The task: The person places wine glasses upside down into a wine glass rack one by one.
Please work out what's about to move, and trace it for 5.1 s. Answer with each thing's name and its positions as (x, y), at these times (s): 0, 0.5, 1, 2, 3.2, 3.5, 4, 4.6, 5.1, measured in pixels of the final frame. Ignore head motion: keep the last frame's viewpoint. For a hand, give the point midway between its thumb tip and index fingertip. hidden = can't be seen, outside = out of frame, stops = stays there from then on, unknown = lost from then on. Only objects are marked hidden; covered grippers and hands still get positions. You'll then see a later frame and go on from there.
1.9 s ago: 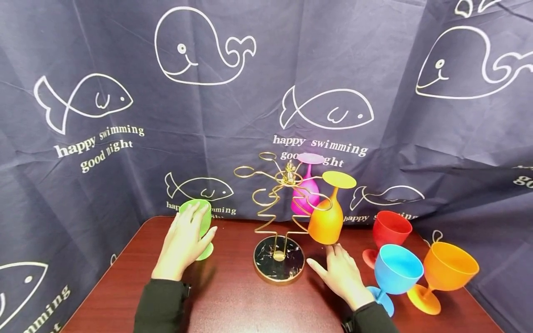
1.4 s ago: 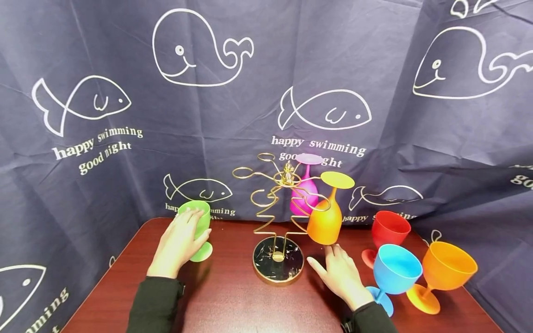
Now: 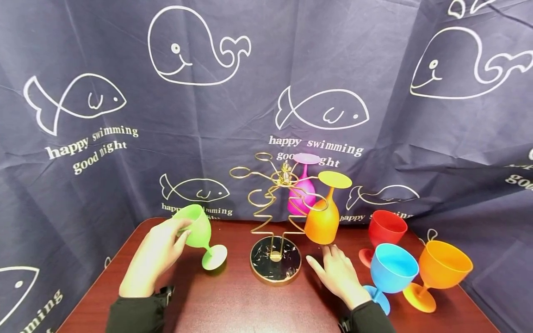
green plastic wine glass: (200, 234) (214, 241) (228, 247) (246, 247) (268, 247) (273, 249) (277, 253) stops
left hand: (186, 229) (190, 240) (199, 245) (213, 252) (248, 257) (254, 261) (257, 263) stops
right hand: (312, 254) (312, 254) (312, 254) (312, 255) (309, 256) (304, 265) (289, 265) (278, 247) (277, 239)

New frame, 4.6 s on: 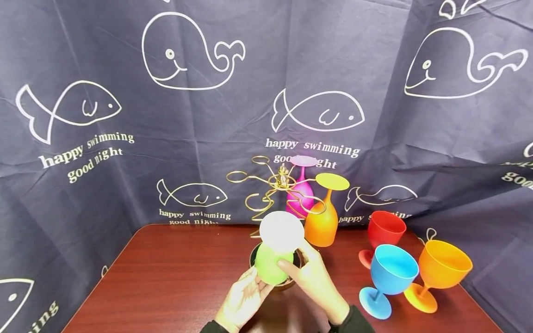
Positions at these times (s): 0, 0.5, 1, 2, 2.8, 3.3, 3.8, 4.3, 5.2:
green plastic wine glass: (274, 258) (274, 258) (275, 259) (278, 259) (277, 260) (277, 261) (278, 246) (281, 233) (299, 239)
left hand: (257, 269) (258, 268) (260, 269) (240, 256) (216, 246) (214, 249) stops
right hand: (277, 250) (275, 243) (278, 243) (280, 241) (280, 243) (280, 242) (279, 227) (281, 211) (305, 218)

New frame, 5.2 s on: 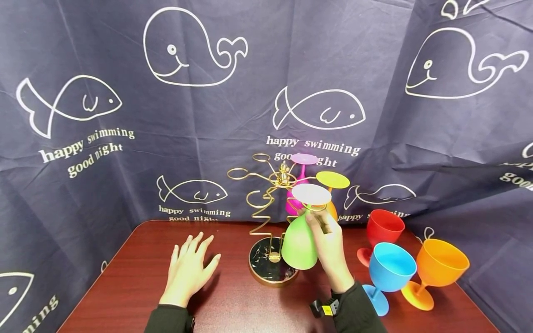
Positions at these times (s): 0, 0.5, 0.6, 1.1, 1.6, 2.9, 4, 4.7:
blue plastic wine glass: (390, 273) (390, 273) (390, 273) (390, 273) (390, 273) (390, 273) (379, 275) (366, 278)
right hand: (305, 215) (306, 220) (306, 220) (308, 223) (315, 224) (369, 259) (374, 272) (370, 265)

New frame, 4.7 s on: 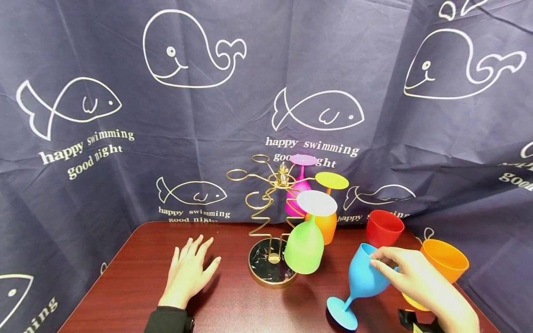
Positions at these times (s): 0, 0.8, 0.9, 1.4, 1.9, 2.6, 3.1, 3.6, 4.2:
blue plastic wine glass: (365, 278) (334, 278) (332, 279) (322, 282) (311, 286) (288, 283) stops
left hand: (212, 251) (212, 252) (212, 252) (212, 252) (212, 253) (213, 255) (221, 258) (250, 253) (281, 264)
right hand: (369, 266) (364, 270) (362, 270) (351, 277) (335, 281) (301, 286) (295, 285) stops

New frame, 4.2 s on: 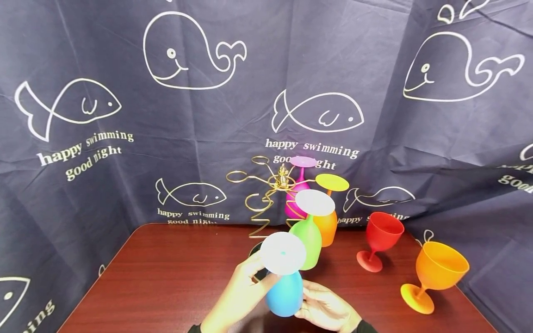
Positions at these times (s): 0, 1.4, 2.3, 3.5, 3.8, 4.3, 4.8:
blue plastic wine glass: (285, 286) (279, 283) (271, 281) (253, 289) (237, 273) (219, 234) (228, 207)
left hand: (281, 266) (277, 261) (270, 259) (252, 263) (233, 249) (213, 214) (221, 189)
right hand: (294, 290) (302, 286) (319, 263) stops

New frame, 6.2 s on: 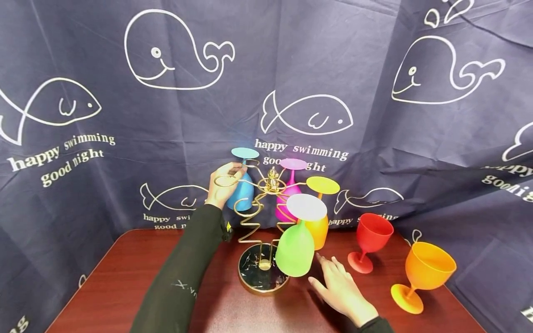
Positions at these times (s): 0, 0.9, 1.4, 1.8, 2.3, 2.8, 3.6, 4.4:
left hand: (241, 168) (254, 176) (247, 177) (246, 178) (246, 179) (233, 201) (219, 242) (216, 256)

